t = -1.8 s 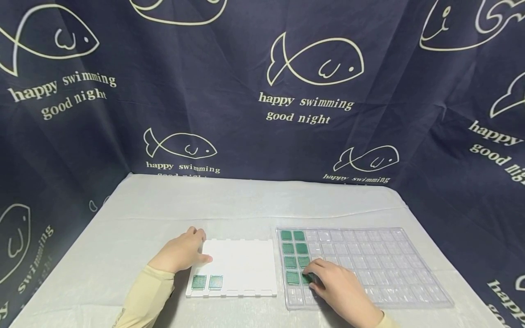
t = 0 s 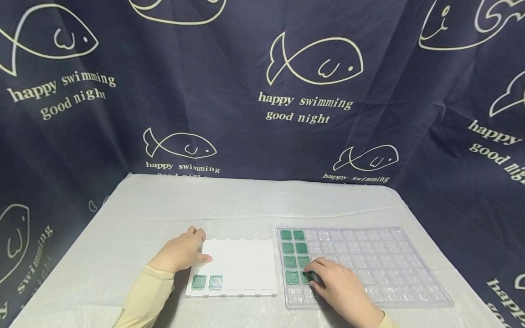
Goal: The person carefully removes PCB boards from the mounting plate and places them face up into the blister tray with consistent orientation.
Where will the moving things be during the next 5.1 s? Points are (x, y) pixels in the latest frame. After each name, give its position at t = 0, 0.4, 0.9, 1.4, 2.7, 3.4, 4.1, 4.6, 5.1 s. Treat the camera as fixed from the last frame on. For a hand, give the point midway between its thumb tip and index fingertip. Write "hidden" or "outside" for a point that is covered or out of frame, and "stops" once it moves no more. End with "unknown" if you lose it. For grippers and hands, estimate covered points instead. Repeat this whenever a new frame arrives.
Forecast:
right hand: (312, 280) (311, 279) (308, 274) (300, 266) (248, 261) (223, 278) (220, 287) stops

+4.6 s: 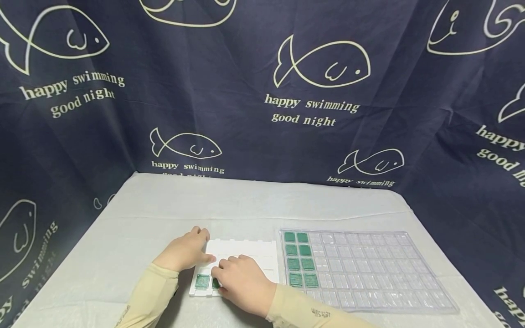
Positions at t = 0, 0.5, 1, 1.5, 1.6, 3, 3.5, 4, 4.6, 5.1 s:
small green square PCB: (218, 282) (218, 282) (219, 282) (219, 281) (219, 281) (225, 278) (232, 274) (240, 271) (257, 269) (272, 267)
right hand: (224, 287) (223, 286) (224, 286) (226, 282) (226, 282) (231, 282) (238, 276) (245, 274) (261, 271) (275, 272)

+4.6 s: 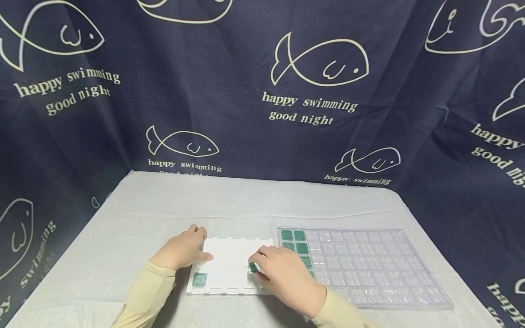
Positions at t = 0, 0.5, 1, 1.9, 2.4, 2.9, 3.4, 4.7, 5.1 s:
small green square PCB: (254, 267) (269, 265) (283, 274) (294, 289) (296, 293) stops
right hand: (258, 269) (273, 270) (286, 278) (296, 293) stops

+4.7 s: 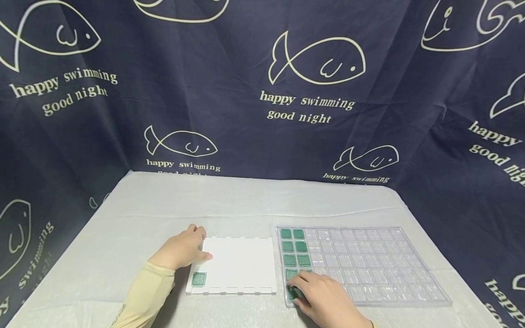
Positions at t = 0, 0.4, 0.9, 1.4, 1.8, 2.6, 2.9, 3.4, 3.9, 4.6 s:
right hand: (296, 294) (296, 296) (293, 291) (289, 286) (280, 278) (243, 267) (227, 268) (209, 279) (206, 284) (203, 284)

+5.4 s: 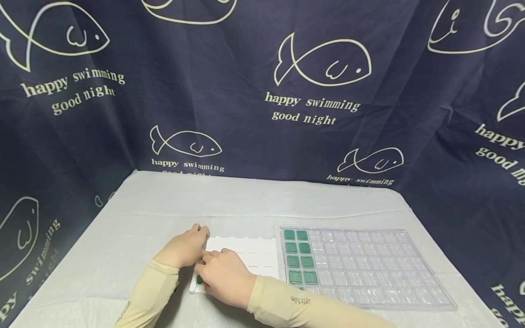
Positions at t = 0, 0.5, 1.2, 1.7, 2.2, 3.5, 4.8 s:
small green square PCB: (202, 279) (202, 279) (206, 280) (212, 280) (222, 277) (272, 271) (313, 290)
right hand: (209, 281) (209, 280) (216, 284) (221, 284) (231, 280) (275, 275) (317, 294)

